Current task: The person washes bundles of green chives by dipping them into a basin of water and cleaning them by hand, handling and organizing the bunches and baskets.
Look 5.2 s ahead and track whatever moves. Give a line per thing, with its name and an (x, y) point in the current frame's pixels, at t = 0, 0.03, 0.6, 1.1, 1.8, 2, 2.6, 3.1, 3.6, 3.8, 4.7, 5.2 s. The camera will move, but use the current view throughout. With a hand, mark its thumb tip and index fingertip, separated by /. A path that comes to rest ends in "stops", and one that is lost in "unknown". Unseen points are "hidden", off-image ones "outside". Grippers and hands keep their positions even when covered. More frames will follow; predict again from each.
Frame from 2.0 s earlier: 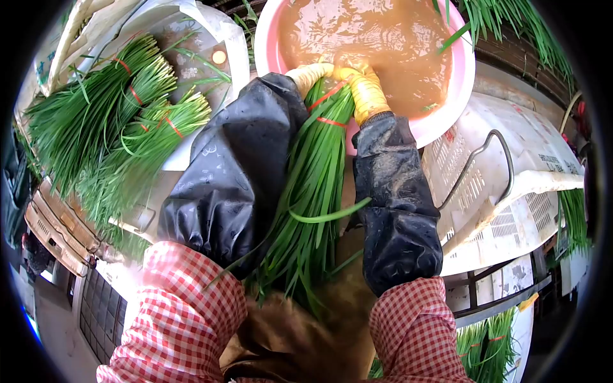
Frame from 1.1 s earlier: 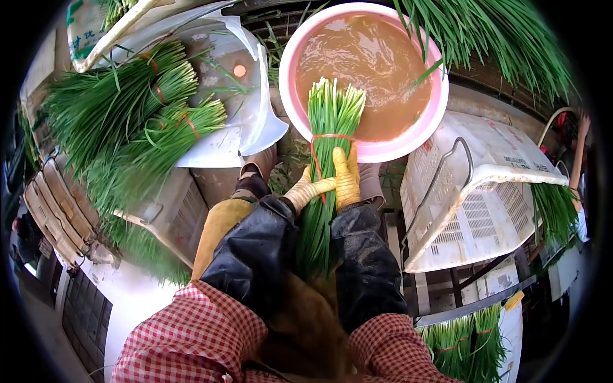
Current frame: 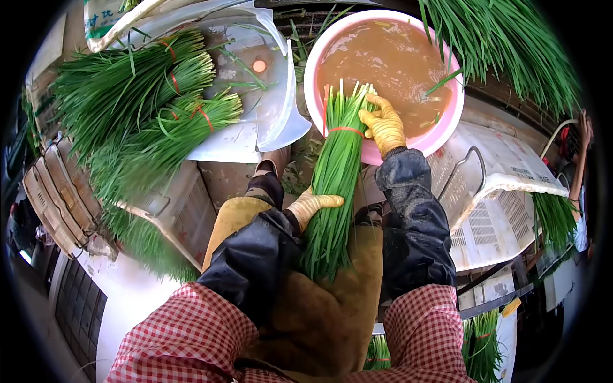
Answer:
chive bundle with red tie: (337, 177) (336, 178) (333, 182) (342, 182) (376, 136) (366, 113) (394, 156) (412, 193) (406, 146) (410, 182) (453, 301) (460, 303)
left hand: (343, 200)/(341, 188) (343, 200)/(342, 188) (337, 192)/(350, 194) (362, 185)/(354, 179) (250, 261)/(226, 224) (247, 257)/(226, 222) (254, 253)/(234, 220) (254, 253)/(237, 222) (246, 255)/(227, 224) (200, 279)/(181, 249) (199, 289)/(202, 277) (207, 280)/(213, 273)
right hand: (363, 112)/(369, 98) (360, 112)/(365, 100) (376, 129)/(371, 129) (330, 211)/(313, 205) (412, 195)/(414, 138) (393, 161)/(394, 111) (421, 258)/(438, 189) (437, 282)/(448, 222) (433, 248)/(444, 195) (420, 240)/(435, 200) (450, 328)/(486, 290) (445, 331)/(482, 299)

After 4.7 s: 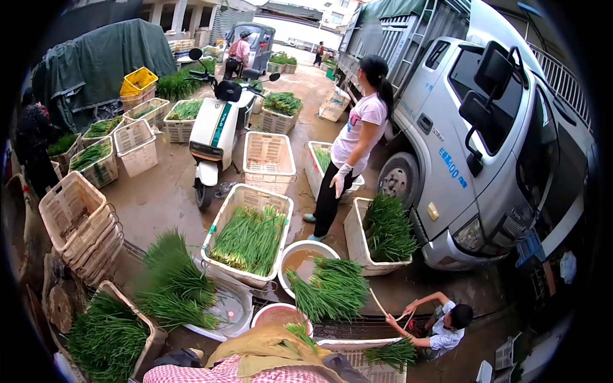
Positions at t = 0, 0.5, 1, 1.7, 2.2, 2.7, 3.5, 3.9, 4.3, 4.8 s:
chive bundle with red tie: (302, 336) (307, 341) (286, 335) (281, 334) (289, 334) (291, 335) (287, 330) (281, 349) (275, 363) (273, 352)
left hand: (197, 354)/(195, 356) (199, 357)/(199, 359) (223, 342)/(219, 331) (226, 348)/(222, 336) (194, 338)/(185, 329) (187, 353)/(182, 347) (176, 369)/(175, 363) (180, 366)/(179, 362) (171, 350)/(168, 344) (253, 323)/(259, 329)
right hand: (313, 354)/(312, 336) (317, 363)/(319, 345) (298, 351)/(300, 338) (286, 352)/(291, 340) (291, 352)/(296, 339) (300, 350)/(303, 340) (296, 351)/(299, 337) (285, 365)/(292, 355) (276, 379)/(282, 374) (289, 374)/(278, 378)

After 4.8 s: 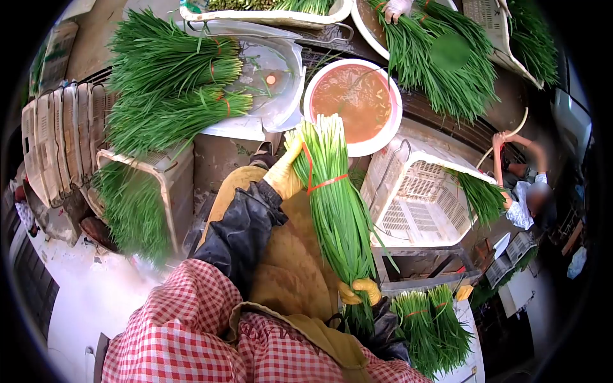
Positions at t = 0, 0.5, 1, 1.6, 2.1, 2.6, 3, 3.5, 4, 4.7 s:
chive bundle with red tie: (337, 215) (363, 216) (377, 260) (448, 258) (478, 199) stops
white plastic basket with metal handles: (421, 194) (421, 194) (421, 194) (421, 194) (430, 198) (430, 194) (419, 195) (421, 193) (411, 173) (411, 173)
left hand: (299, 142)/(312, 143) (343, 138)/(350, 116) (302, 111)/(301, 117) (347, 143)/(357, 119) (428, 161)/(435, 147) (426, 157)/(430, 148) (432, 163)/(433, 154) (365, 132)/(365, 114) (214, 45)/(211, 32) outside/(235, 3)
right hand: (355, 282)/(337, 274) (357, 296)/(340, 282) (361, 321)/(356, 292) (433, 278)/(440, 264) (477, 228)/(479, 215) (477, 214)/(480, 212) (468, 231)/(483, 228) (422, 232)/(424, 237) (354, 124)/(357, 111) outside

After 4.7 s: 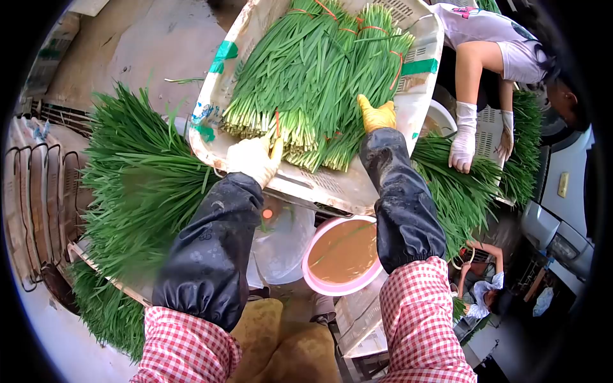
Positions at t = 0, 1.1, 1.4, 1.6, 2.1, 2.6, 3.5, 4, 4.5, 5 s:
thick bunch of red-tied chives: (369, 72) (404, 125) (399, 300) (364, 355) (323, 342) (189, 239) stops
left hand: (280, 143)/(266, 150) (276, 143)/(266, 149) (275, 146)/(267, 143) (300, 244)/(281, 223) (288, 324)/(311, 325) (169, 307)/(181, 311) outside/(218, 372) outside outside outside
right hand: (358, 97)/(392, 104) (458, 122)/(444, 127) (428, 365)/(429, 356) outside (339, 382)/(336, 370) (212, 295)/(215, 295) (399, 363)/(396, 357) (421, 378)/(419, 369) unknown

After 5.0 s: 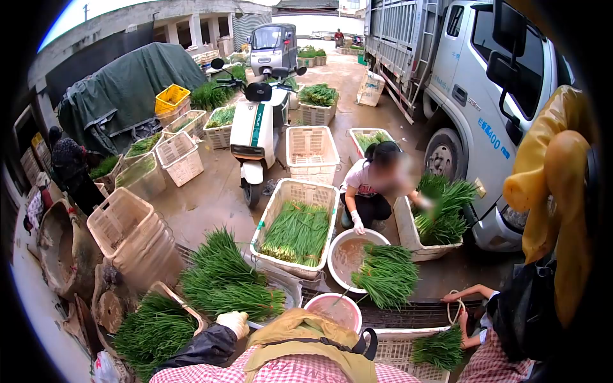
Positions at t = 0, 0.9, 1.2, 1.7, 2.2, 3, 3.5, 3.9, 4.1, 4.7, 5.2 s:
chive bundle with long red tie: hidden hidden hidden (295, 227) (287, 225) (291, 219) (309, 280) (309, 318) (307, 318) (261, 292) (264, 300)
chive bundle with red tie: hidden hidden hidden (305, 227) (297, 221) (303, 214) (335, 285) (330, 335) (327, 334) (269, 309) (268, 315)
left hand: (245, 326)/(245, 319) (243, 308)/(245, 303) (272, 269)/(272, 264) (276, 253)/(272, 258) (276, 253)/(272, 257) (275, 253)/(272, 257) (276, 253)/(273, 255) (295, 300)/(289, 300) (311, 315)/(312, 326) (272, 286)/(269, 290) (267, 297)/(259, 296)
right hand: (455, 225)/(467, 131) (337, 278)/(340, 273) (303, 286)/(306, 284) (301, 248)/(308, 251) (285, 225)/(299, 230) (301, 207)/(301, 209) (336, 289)/(337, 289) (324, 338)/(327, 339) (314, 340)/(321, 343) (258, 306)/(260, 307) (277, 316)/(275, 324)

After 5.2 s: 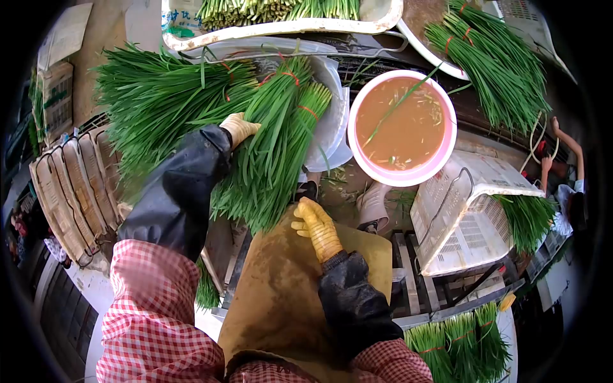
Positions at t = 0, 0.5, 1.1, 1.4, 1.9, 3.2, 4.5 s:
chive bundle with long red tie: (259, 134) (338, 210) (384, 192) (386, 195) (377, 185) (386, 187) (385, 192)
left hand: (263, 123)/(246, 118) (342, 265)/(311, 224) (382, 141)/(368, 131) (398, 151)/(396, 158) (399, 145)/(383, 133) (386, 126)/(390, 129) (387, 132)/(383, 127)
right hand: (304, 203)/(302, 199) (362, 218)/(353, 186) (399, 186)/(389, 182) (395, 199)/(386, 195) (385, 121)/(393, 120) (402, 123)/(391, 125) (388, 127)/(389, 128)

